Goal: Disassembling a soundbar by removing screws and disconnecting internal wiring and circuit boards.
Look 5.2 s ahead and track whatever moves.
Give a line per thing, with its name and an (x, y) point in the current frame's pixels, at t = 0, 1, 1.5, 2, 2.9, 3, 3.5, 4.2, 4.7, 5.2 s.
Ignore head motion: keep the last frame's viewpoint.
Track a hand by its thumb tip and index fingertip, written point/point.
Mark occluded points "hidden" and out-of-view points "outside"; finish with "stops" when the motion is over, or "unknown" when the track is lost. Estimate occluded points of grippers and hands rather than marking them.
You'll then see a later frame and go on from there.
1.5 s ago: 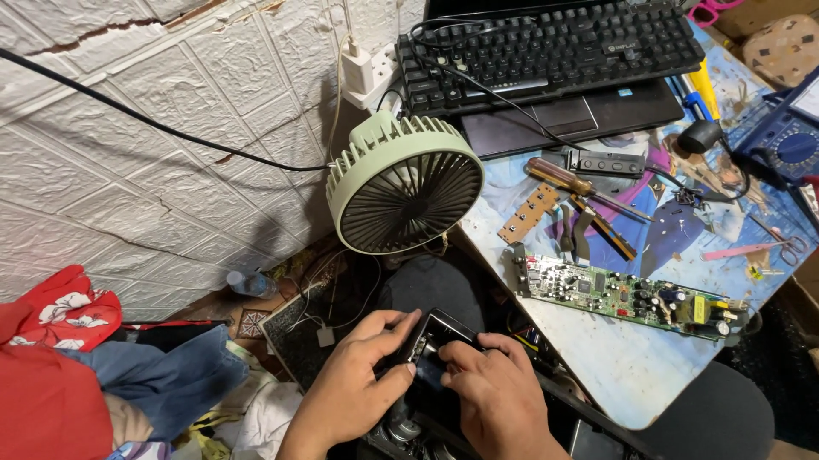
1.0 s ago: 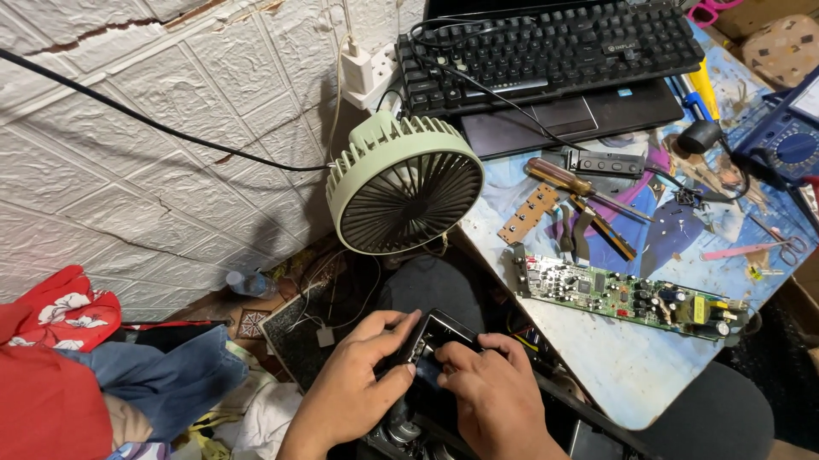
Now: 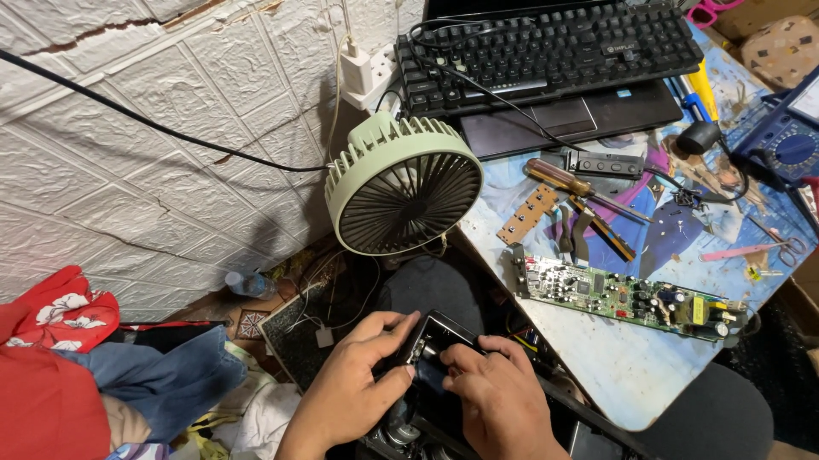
right hand: (471, 373)/(451, 391) (470, 359)/(456, 378) (471, 361)/(460, 373) (467, 361)/(456, 375) (475, 368)/(450, 384) (471, 365)/(450, 381) (467, 363)/(450, 384) (473, 369)/(447, 385) (467, 363)/(454, 382) (471, 355)/(457, 366)

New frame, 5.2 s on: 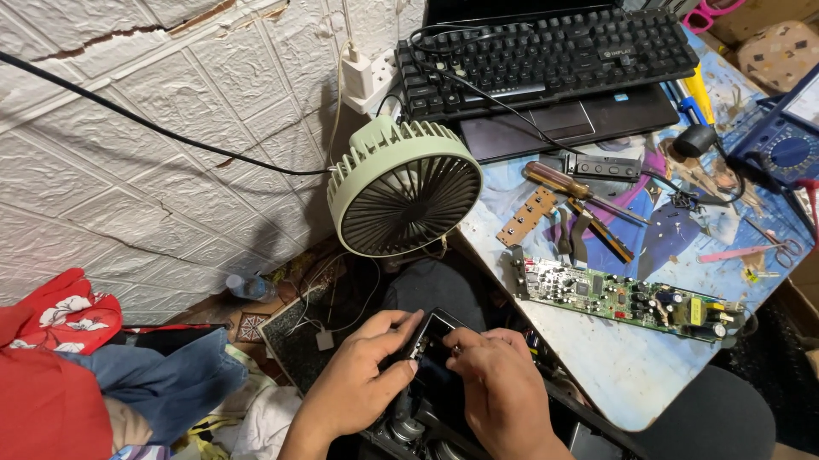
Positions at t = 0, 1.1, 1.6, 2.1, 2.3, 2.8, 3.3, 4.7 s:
black soundbar casing: (444, 410) (446, 409) (448, 410) (448, 411) (448, 412) (448, 411) (449, 411) (469, 417)
right hand: (471, 356)/(458, 368) (466, 358)/(469, 365) (470, 337)/(463, 319) (469, 335)/(459, 320) (470, 336)/(458, 320) (470, 336)/(459, 319) (471, 337)/(458, 319) (460, 319)/(444, 283)

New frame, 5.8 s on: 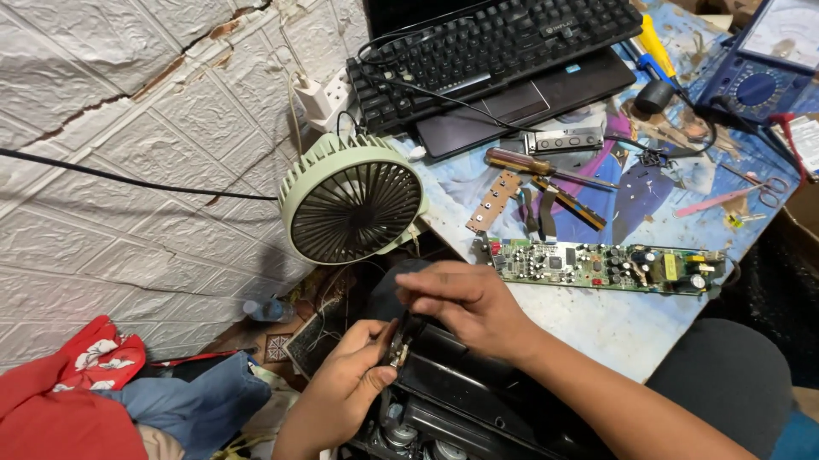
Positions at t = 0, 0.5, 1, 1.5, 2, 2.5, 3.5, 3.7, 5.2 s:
black soundbar casing: (471, 406) (479, 405) (484, 408) (483, 410) (487, 410) (480, 400) (475, 411) (479, 406) (505, 405)
small red-handled screwdriver: (408, 310) (410, 307) (412, 313) (413, 309) (418, 307) (419, 303) (413, 295) (456, 275) (535, 344)
left hand: (394, 363)/(413, 341) (394, 358)/(411, 328) (396, 358)/(409, 330) (413, 373)/(393, 323) (397, 365)/(395, 319) (403, 366)/(401, 319) (400, 365)/(395, 320) (399, 366)/(396, 318) (404, 358)/(396, 312)
right hand: (412, 307)/(397, 281) (421, 296)/(393, 267) (417, 298)/(395, 270) (423, 296)/(395, 263) (426, 301)/(403, 284) (426, 296)/(401, 279) (424, 302)/(407, 263) (460, 281)/(450, 238) (545, 355)/(529, 325)

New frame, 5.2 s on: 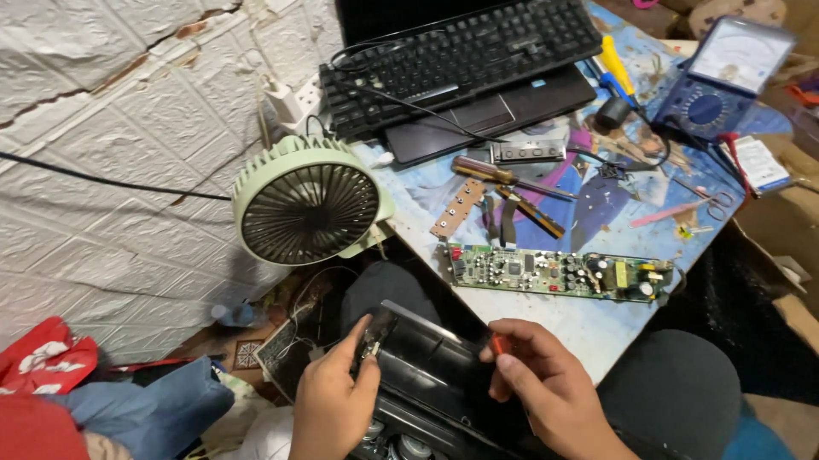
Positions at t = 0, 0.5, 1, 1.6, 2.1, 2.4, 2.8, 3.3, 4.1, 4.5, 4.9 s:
black soundbar casing: (461, 402) (446, 402) (436, 408) (491, 422) stops
small red-handled screwdriver: (498, 345) (486, 351) (461, 385) (417, 388) (421, 373) (430, 370) (428, 369) (423, 380) (418, 392) stops
black cable with ferrite ring and white connectors: hidden (357, 389) (351, 387) (370, 383) (383, 381) (391, 381) (347, 369) (380, 355) (391, 388) (398, 392) (405, 393)
left hand: (368, 359)/(364, 313) (336, 370)/(353, 335) (329, 387)/(340, 381) (352, 387)/(363, 381) (358, 396)/(370, 368) (380, 401)/(384, 375) (352, 397)/(340, 414) (385, 383)/(380, 372) (377, 393)/(371, 363) (390, 400)/(381, 368) (390, 404)/(388, 384)
right hand: (506, 356)/(493, 327) (487, 360)/(473, 334) (447, 392)/(439, 367) (380, 400)/(377, 382) (386, 391)/(392, 371) (400, 384)/(420, 358) (400, 375)/(406, 355) (401, 381)/(401, 367) (409, 397)/(393, 374) stops

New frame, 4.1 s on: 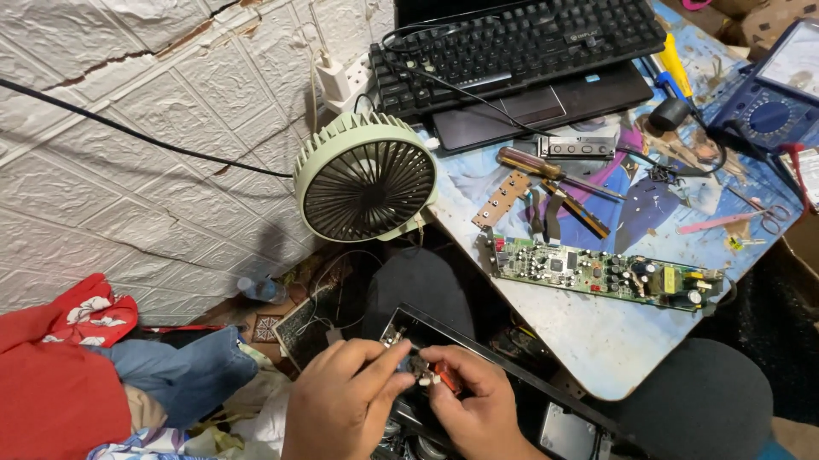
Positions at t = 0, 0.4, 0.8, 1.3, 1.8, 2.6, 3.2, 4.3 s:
small red-handled screwdriver: (447, 377) (448, 375) (450, 376) (454, 383) (465, 383) (454, 394) (448, 382) (433, 373)
left hand: (410, 373)/(407, 344) (422, 382)/(417, 349) (424, 385)/(422, 366) (404, 372)/(407, 364) (425, 408)/(416, 377) (411, 351)/(407, 334) (406, 363)/(416, 339) (404, 373)/(412, 341)
right hand: (437, 381)/(423, 357) (435, 380)/(424, 357) (436, 380)/(424, 361) (433, 378)/(430, 362) (433, 375)/(440, 375) (421, 382)/(430, 385) (421, 381)/(420, 362) (417, 377)/(421, 389)

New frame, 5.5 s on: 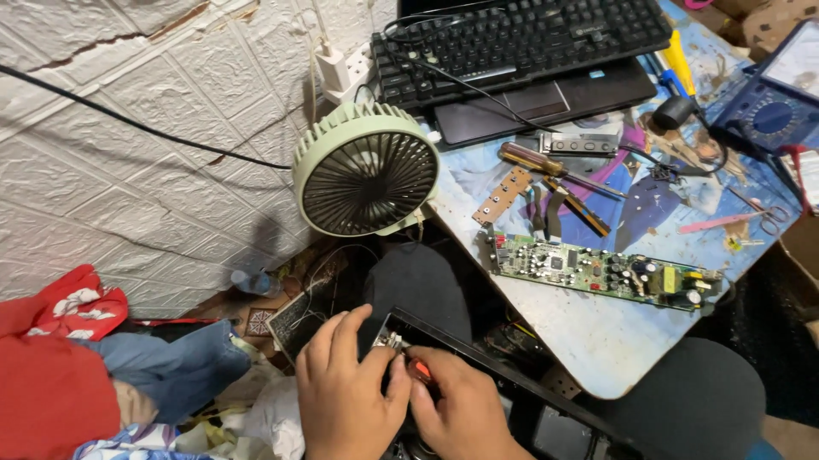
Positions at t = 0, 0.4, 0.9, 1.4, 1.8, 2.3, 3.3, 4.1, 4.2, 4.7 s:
black soundbar casing: (520, 419) (548, 430) (553, 432) (559, 438) (551, 437) (557, 432) (474, 429) (465, 427) (466, 428) (455, 426)
small red-handled screwdriver: (420, 371) (429, 376) (602, 313) (624, 318) stops
black cable with ferrite ring and white connectors: (397, 346) (403, 348) (407, 363) (404, 373) (396, 372) (400, 370) (415, 348) stops
left hand: (396, 361)/(391, 365) (396, 360)/(393, 352) (401, 362)/(395, 352) (401, 365)/(393, 352) (394, 363)/(380, 337) (397, 359)/(389, 341) (422, 361)/(411, 362) (403, 357)/(408, 367) (408, 356)/(408, 365) (416, 356)/(414, 360)
right hand: (415, 380)/(407, 353) (420, 375)/(414, 341) (611, 328)/(602, 288) (640, 311)/(644, 297) (719, 204)/(711, 197) (698, 192)/(688, 193) (427, 358)/(431, 357) (422, 358)/(427, 355) (422, 358)/(422, 353) (432, 359)/(424, 362)

